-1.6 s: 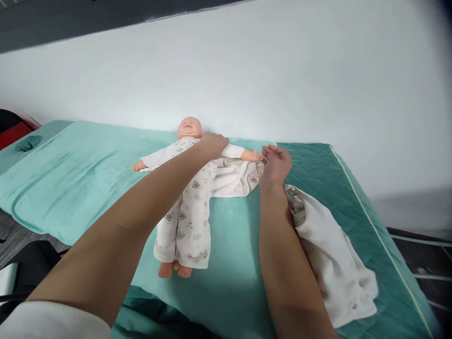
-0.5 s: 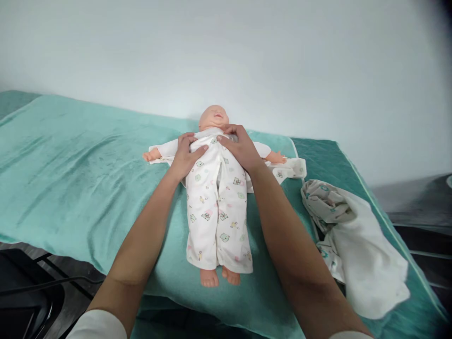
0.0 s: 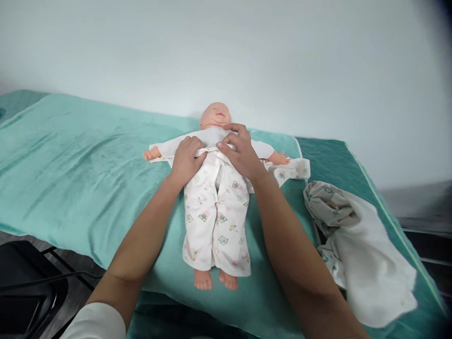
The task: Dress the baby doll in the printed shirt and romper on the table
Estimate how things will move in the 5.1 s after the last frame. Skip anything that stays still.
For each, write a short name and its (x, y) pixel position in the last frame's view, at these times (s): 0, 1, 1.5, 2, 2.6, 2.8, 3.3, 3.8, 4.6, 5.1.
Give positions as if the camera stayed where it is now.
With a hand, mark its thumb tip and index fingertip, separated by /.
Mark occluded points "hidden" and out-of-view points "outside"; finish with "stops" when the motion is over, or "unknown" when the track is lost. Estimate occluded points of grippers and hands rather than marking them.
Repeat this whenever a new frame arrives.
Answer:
baby doll: (215, 164) (215, 164) (215, 164) (214, 150) stops
floral print baby pants: (216, 207) (215, 213) (213, 211) (211, 195) (210, 203) (210, 203) (210, 202) (210, 205) (206, 203) (208, 207)
left hand: (204, 151)/(201, 155) (191, 173)/(195, 170) (191, 175)/(186, 170) (194, 156)/(193, 153) (195, 178)/(194, 178) (194, 175)/(193, 176) (190, 171)/(192, 169) (191, 187)/(190, 190) (191, 180)/(184, 186) (191, 207)/(183, 217)
right hand: (216, 144)/(224, 150) (231, 175)/(242, 181) (229, 175)/(239, 178) (223, 178)/(236, 164) (222, 178)/(231, 165) (224, 183)/(235, 179) (222, 191)/(237, 194) (221, 182)/(231, 187) (211, 242)/(225, 202) (203, 239)/(222, 206)

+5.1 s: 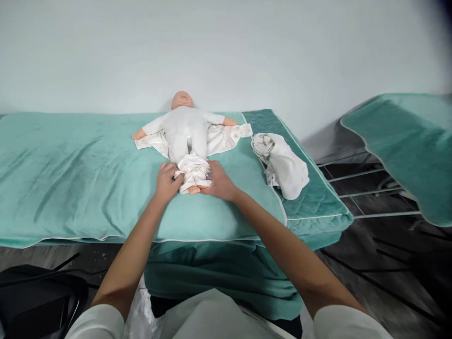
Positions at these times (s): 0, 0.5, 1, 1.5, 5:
baby doll: (186, 130) (186, 130) (186, 130) (186, 130) (115, 136)
floral print baby pants: (193, 172) (194, 182) (192, 193) (170, 151) (172, 186)
left hand: (180, 170)/(177, 178) (193, 195)/(182, 195) (172, 223)/(162, 211) (170, 178)/(122, 167) (102, 139)/(113, 146)
right hand: (195, 189)/(201, 164) (202, 191)/(209, 180) (213, 208)/(232, 193) (198, 177)/(232, 147) (122, 113)/(129, 109)

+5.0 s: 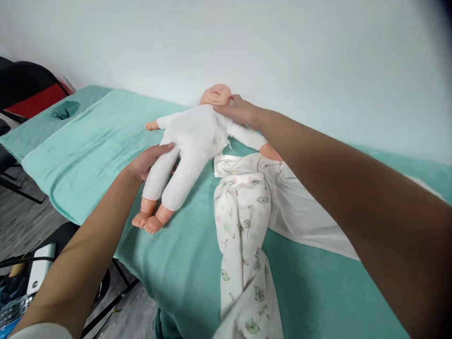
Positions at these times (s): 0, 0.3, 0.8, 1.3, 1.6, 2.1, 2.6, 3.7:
floral print baby pants: (244, 245) (244, 245) (244, 297) outside outside (233, 325) outside hidden
floral print baby shirt: (304, 207) (304, 207) (408, 251) hidden hidden outside (2, 290) hidden
left hand: (178, 143)/(186, 153) (170, 148)/(166, 149) (292, 252)/(287, 251) outside unknown
right hand: (215, 106)/(224, 100) (268, 114)/(262, 132) (389, 192)/(366, 189) unknown

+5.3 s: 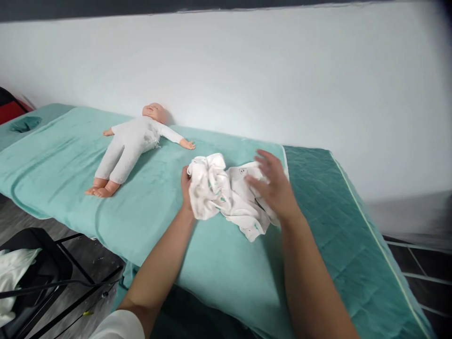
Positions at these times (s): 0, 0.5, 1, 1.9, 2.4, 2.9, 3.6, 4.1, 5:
white shirt with teal print: (247, 200) (247, 199) (250, 193) (228, 192) (202, 194) (204, 189) (216, 211) (209, 204) (212, 188)

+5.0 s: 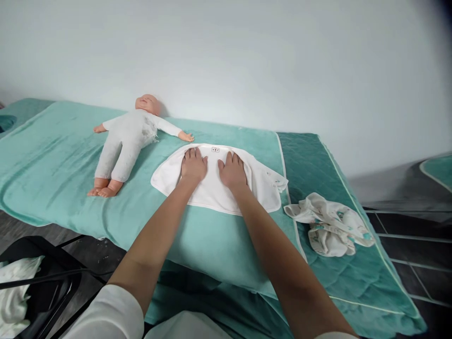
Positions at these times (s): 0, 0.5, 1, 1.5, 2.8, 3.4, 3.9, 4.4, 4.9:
white shirt with teal print: (215, 179) (215, 179) (222, 182) (224, 182) stops
left hand: (205, 157)/(197, 148) (185, 190)/(186, 180) (164, 185)/(163, 185) (186, 185)/(185, 177) (181, 164)/(182, 158) (158, 164)/(162, 157) (155, 155)/(162, 155) (171, 165)/(173, 161) (171, 169)/(171, 168)
right hand: (221, 161)/(230, 153) (216, 197)/(219, 182) (190, 163)/(194, 154) (194, 166)/(201, 151) (202, 159)/(207, 150) (201, 164)/(205, 151) (207, 162)/(207, 151) (211, 159)/(212, 157) (196, 156)/(194, 156)

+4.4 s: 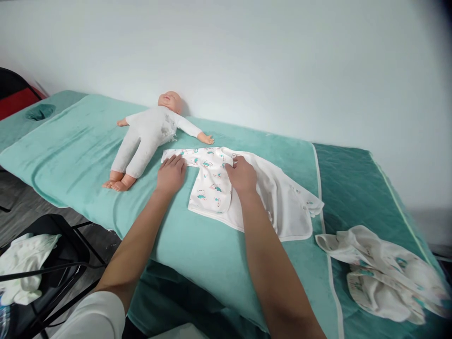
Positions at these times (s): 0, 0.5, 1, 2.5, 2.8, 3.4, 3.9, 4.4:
baby doll: (152, 126) (152, 126) (152, 126) (236, 166) (238, 169) (239, 174) (246, 178) (250, 182)
white shirt with teal print: (246, 191) (245, 193) (238, 192) (270, 204) (270, 204) (198, 186) (203, 185) (205, 186)
left hand: (186, 165)/(188, 162) (185, 171)/(185, 168) (177, 174)/(177, 164) (226, 178)/(222, 174) (222, 174)/(220, 178) (205, 165)/(207, 162) (194, 154)/(191, 151) (195, 150)/(192, 153)
right hand: (229, 164)/(231, 162) (215, 160)/(212, 159) (221, 171)/(220, 164) (243, 131)/(259, 124) (249, 138)/(261, 123) (202, 151)/(202, 147) (201, 154)/(205, 151) (212, 158)/(217, 157)

